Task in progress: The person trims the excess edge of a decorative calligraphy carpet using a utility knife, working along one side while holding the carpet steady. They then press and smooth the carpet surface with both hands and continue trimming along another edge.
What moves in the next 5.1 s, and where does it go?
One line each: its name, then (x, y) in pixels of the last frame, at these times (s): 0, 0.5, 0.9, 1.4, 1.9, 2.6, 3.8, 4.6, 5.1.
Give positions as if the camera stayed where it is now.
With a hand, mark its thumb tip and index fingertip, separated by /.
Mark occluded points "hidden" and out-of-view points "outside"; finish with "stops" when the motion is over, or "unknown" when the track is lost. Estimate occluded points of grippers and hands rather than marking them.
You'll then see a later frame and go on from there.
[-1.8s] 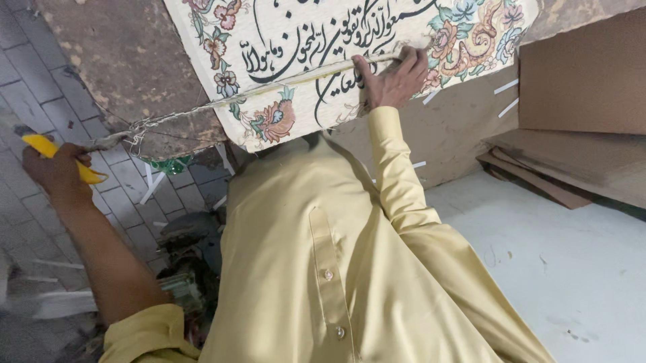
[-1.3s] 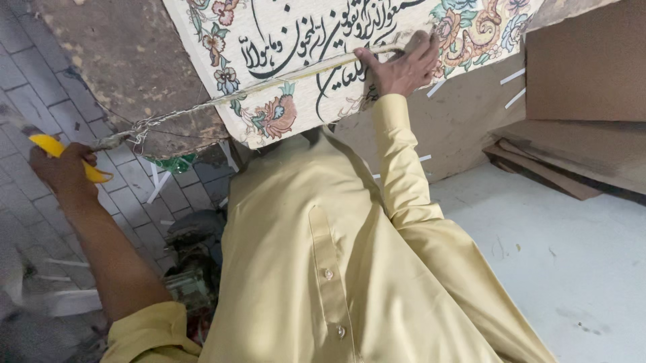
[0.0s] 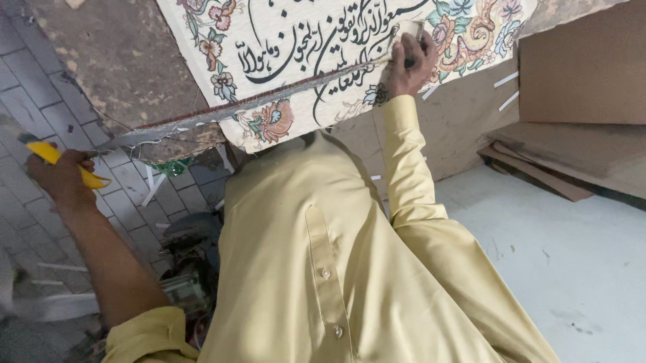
floral calligraphy carpet: (338, 50) (338, 50) (338, 50) (338, 50) (338, 50) (338, 50) (338, 50) (338, 30) (329, 28)
yellow utility knife: (65, 163) (62, 160) (64, 159) (62, 163) (61, 163) (63, 161) (48, 166) (167, 138) (242, 120)
frayed carpet edge strip: (254, 102) (253, 102) (253, 102) (255, 100) (247, 102) (255, 99) (254, 93) (206, 140) (191, 156)
left hand: (79, 152)/(51, 142) (75, 147)/(46, 138) (79, 148)/(49, 139) (75, 151)/(48, 141) (73, 152)/(44, 141) (73, 148)/(38, 140) (46, 158)/(45, 148) unknown
right hand: (397, 42)/(406, 33) (394, 48)/(405, 19) (394, 44)/(394, 18) (391, 34)/(414, 4) (390, 31)/(412, 2) (393, 29)/outside (399, 18)/outside (408, 64)/(444, 53) (393, 80)/(432, 80)

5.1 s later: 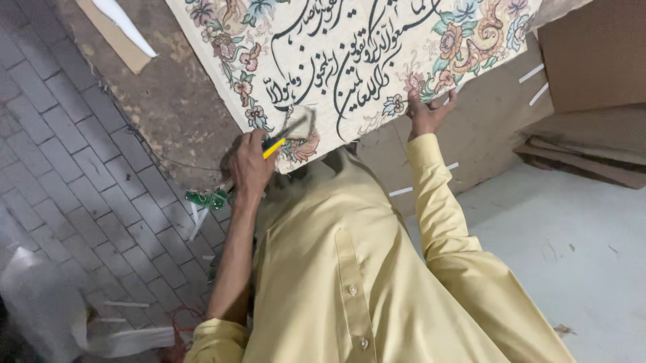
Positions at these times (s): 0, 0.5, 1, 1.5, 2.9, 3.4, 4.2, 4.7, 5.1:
floral calligraphy carpet: (343, 55) (338, 47) (370, 17) (353, 19) (328, 34) (320, 37) (375, 12) (376, 11) (361, 17)
yellow utility knife: (275, 147) (79, 236) (132, 192) (200, 136) (200, 136) (200, 136) (200, 136) (200, 136) hidden
left hand: (274, 150)/(260, 136) (112, 227)/(90, 223) (247, 69)/(216, 21) (293, 37)/outside (325, 140)/(336, 104) (308, 147)/(317, 112) (347, 13)/outside (365, 63)/(375, 10) (378, 126)/(393, 77)
right hand: (411, 93)/(452, 87) (412, 96)/(446, 93) (372, 122)/(407, 111) (305, 154)/(346, 140) (292, 162)/(319, 146) (331, 166)/(316, 151) (341, 130)/(363, 126) (336, 133)/(363, 128) (330, 137)/(354, 134)

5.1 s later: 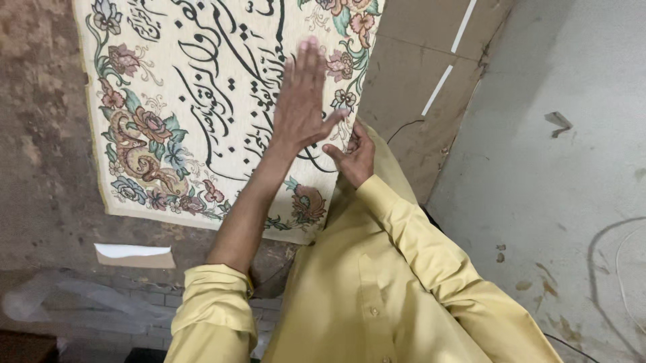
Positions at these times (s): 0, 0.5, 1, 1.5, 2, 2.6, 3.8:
floral calligraphy carpet: (230, 79) (227, 85) (228, 82) (223, 90) (224, 94) (222, 97) (223, 103)
left hand: (349, 107)/(316, 50) (336, 104)/(311, 48) (241, 59)/(232, 25) (262, 56)/(235, 22) (270, 55)/(238, 19) (272, 54)/(239, 22) (272, 55)/(244, 24)
right hand: (325, 146)/(341, 120) (327, 145)/(351, 112) (252, 78)/(257, 37) (324, 82)/(345, 56) (363, 61)/(374, 59) (366, 59)/(369, 65) (364, 62)/(374, 56)

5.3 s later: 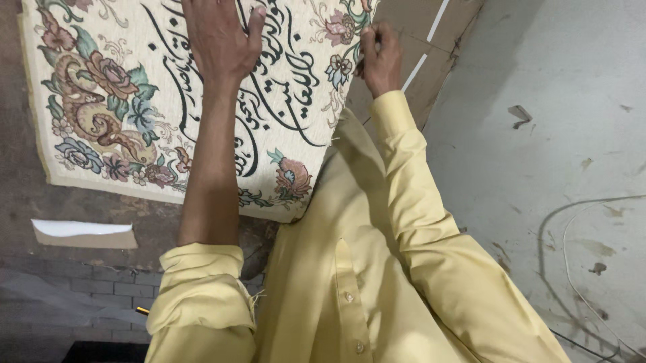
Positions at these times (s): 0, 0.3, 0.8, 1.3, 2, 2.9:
floral calligraphy carpet: (200, 63) (198, 61) (197, 61) (198, 43) (203, 25) outside
left hand: (254, 12)/outside outside (219, 2)/outside (155, 4)/outside outside outside
right hand: (369, 31)/(370, 41) (245, 26)/outside (272, 48)/(316, 4) (191, 17)/outside outside outside

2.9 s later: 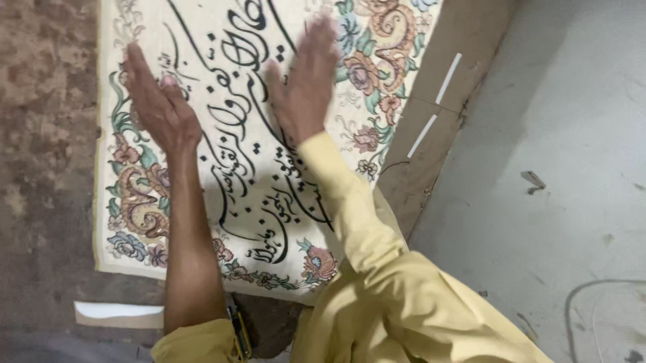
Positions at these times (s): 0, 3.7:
floral calligraphy carpet: (252, 106) (259, 82)
left hand: (163, 80)/(130, 48) (158, 17)/outside
right hand: (265, 55)/(315, 14) (338, 3)/outside

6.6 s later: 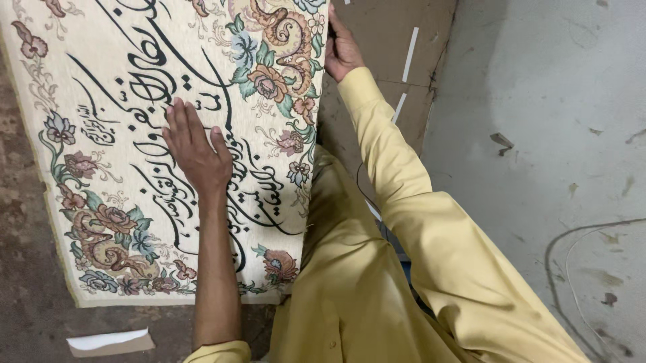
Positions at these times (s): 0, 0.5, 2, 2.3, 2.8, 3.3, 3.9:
floral calligraphy carpet: (167, 106) (188, 112) (135, 140) (124, 138) (136, 135) (144, 127) (130, 159)
yellow utility knife: (220, 336) (220, 336) (220, 336) (220, 336) (220, 336) (220, 336) (202, 286)
left hand: (213, 128)/(190, 104) (204, 159)/(182, 139) (278, 236)/(259, 237) (291, 237)/(277, 250) (287, 234)/(280, 256) (271, 275)/(271, 286) (208, 287)/(186, 283)
right hand: outside (327, 80)/(308, 83) (325, 51)/(334, 40) (311, 25)/(306, 25) (301, 14)/(297, 18) (307, 17)/(302, 18) (309, 31)/(307, 30)

